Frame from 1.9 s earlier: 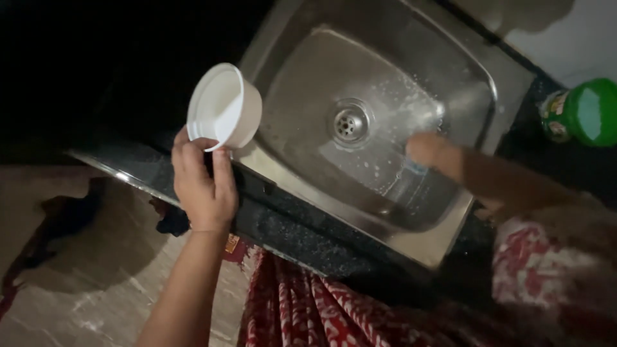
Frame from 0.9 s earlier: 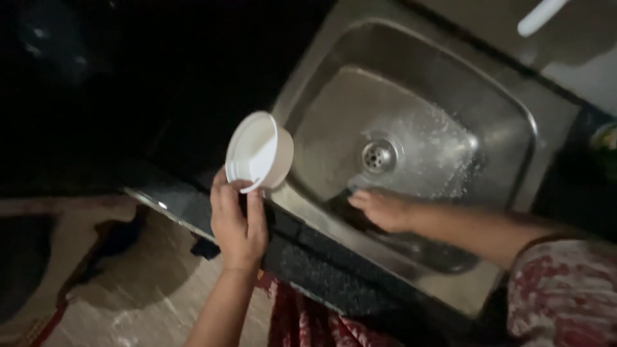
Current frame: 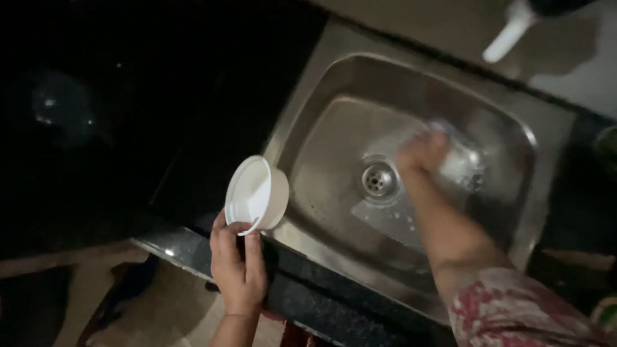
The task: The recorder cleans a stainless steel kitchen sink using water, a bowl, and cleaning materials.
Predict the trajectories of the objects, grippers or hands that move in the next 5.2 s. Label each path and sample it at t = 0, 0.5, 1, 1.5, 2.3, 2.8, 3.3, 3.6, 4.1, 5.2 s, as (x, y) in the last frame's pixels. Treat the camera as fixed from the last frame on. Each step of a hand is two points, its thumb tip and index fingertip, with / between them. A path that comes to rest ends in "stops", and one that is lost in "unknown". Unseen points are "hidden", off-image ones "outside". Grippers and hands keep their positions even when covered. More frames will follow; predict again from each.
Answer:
blue-grey scrub pad: (434, 131) (425, 119) (490, 121) (492, 106) hidden hidden hidden hidden hidden (342, 175)
right hand: (412, 132)/(424, 127) (438, 153)/(426, 130) (496, 163)/(480, 134) (496, 155)/(491, 116) (440, 211)/(451, 190) (436, 211)/(442, 201) (424, 220)/(429, 217) (360, 224)/(353, 211) (411, 203)/(406, 196) (362, 178)/(359, 154)

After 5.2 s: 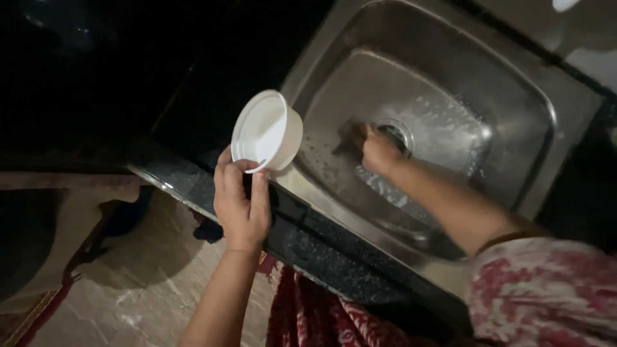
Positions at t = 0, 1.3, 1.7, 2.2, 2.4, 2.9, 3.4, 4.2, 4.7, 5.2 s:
blue-grey scrub pad: (347, 140) (378, 136) (373, 140) (376, 134) (377, 145) (402, 146) (364, 169) (345, 155) (331, 145) (433, 109)
right hand: (367, 145)/(367, 120) (395, 150)/(390, 146) (380, 149)/(380, 144) (379, 147)/(382, 146) (391, 150)/(391, 149) (402, 139)/(400, 145) (377, 164)/(372, 163) (404, 151)/(395, 142) (333, 150)/(321, 134) (411, 118)/(441, 106)

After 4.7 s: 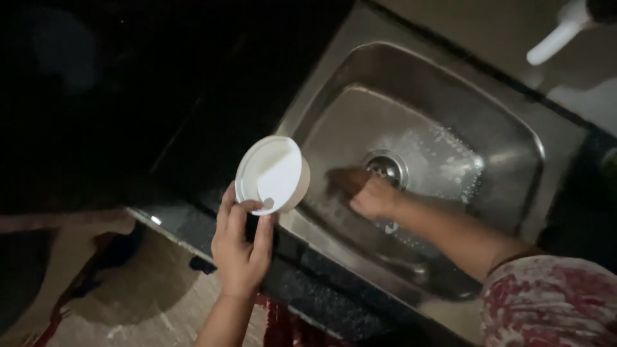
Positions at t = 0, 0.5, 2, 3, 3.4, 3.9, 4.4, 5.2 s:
white plastic bowl: (272, 175) (272, 181) (263, 179) (259, 182) (260, 179) (262, 180) (267, 173) (372, 191)
blue-grey scrub pad: (335, 183) (435, 144) (431, 315) hidden hidden hidden outside outside
green dish soap tub: (610, 169) (610, 169) (610, 169) (610, 169) (610, 169) (610, 169) (610, 169) outside
left hand: (267, 215)/(256, 208) (268, 218)/(257, 208) (260, 216)/(249, 205) (257, 218)/(244, 210) (258, 216)/(246, 208) (262, 219)/(247, 210) (265, 216)/(250, 206) (358, 231)/(342, 212)
right hand: (336, 189)/(323, 172) (412, 152)/(442, 140) (422, 325)/(406, 302) (527, 294)/(530, 290) (534, 288)/(530, 288) (553, 242)/(547, 237) (581, 187)/(578, 182) outside

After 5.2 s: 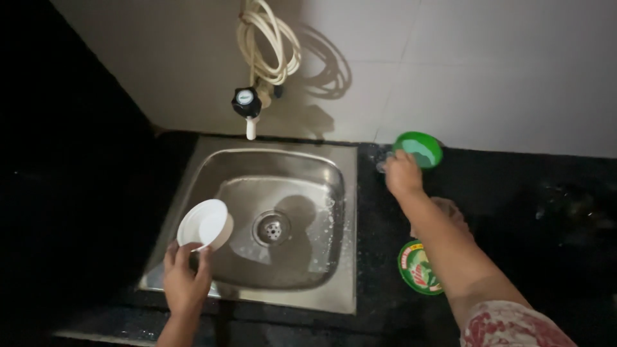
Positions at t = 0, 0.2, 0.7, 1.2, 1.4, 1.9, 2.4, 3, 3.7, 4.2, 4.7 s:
white plastic bowl: (204, 226) (220, 207) (243, 166) (236, 154) (239, 161) (254, 186) (254, 185) (254, 178) (249, 183) (235, 177) (243, 185)
blue-grey scrub pad: (383, 163) (431, 166) (445, 178) stops
green dish soap tub: (417, 152) (472, 155) (510, 165) stops
black tap knob: (246, 100) (246, 100) (234, 104) (236, 102) (236, 113) (245, 113) (243, 116) (239, 115) (249, 99) stops
left hand: (205, 249)/(195, 245) (221, 230)/(211, 226) (251, 184)/(235, 180) (240, 181)/(225, 175) (244, 186)/(230, 181) (257, 208)/(248, 201) (257, 208)/(248, 202) (258, 203)/(248, 198) (247, 209)/(236, 201) (236, 206)/(225, 198) (241, 210)/(228, 201)
right hand: (389, 165)/(391, 164) (431, 161)/(433, 164) (210, 113)/(237, 91) (231, 125)/(233, 111) (246, 134)/(228, 127) (233, 126)/(243, 107) (243, 130)/(232, 107) (246, 129)/(233, 118) (310, 156)/(309, 154) outside (308, 140)/(304, 147)

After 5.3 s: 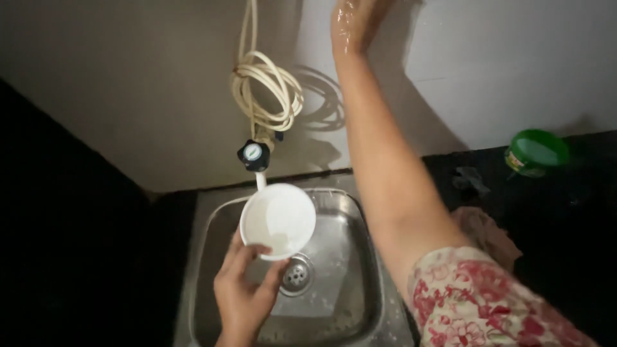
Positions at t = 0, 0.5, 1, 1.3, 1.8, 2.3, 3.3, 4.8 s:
white plastic bowl: (278, 222) (272, 258) (284, 253) (290, 238) (269, 249) (272, 236) (269, 248) (364, 293)
black tap knob: (254, 154) (254, 154) (254, 154) (254, 154) (255, 176) (257, 169) (252, 164) (252, 164)
left hand: (286, 259)/(269, 253) (279, 293)/(264, 290) (286, 272)/(266, 267) (260, 247)/(272, 261) (277, 265)/(265, 263) (282, 258)/(271, 255) (280, 271)/(269, 270) (371, 326)/(355, 320)
right hand: outside (447, 106)/(459, 130) (302, 187)/(291, 194) (298, 178)/(290, 176) (254, 168)/(264, 170) (248, 196)/(239, 167) (292, 222)/(264, 197) (359, 228)/(384, 196)

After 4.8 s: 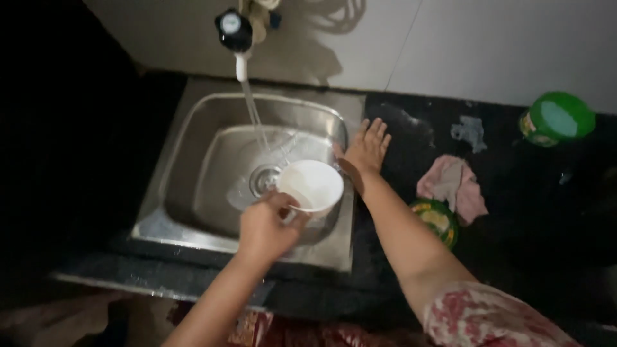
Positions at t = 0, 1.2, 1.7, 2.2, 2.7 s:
white plastic bowl: (309, 187) (314, 240) (215, 227) (103, 226) (107, 194)
left hand: (307, 214)/(294, 206) (295, 261)/(290, 245) (205, 254)/(196, 239) (96, 257)/(83, 244) (116, 241)/(121, 214)
right hand: (333, 143)/(367, 119) (344, 260)/(346, 216) (253, 247)/(254, 233) (245, 260)/(249, 224) (172, 202)/(181, 193)

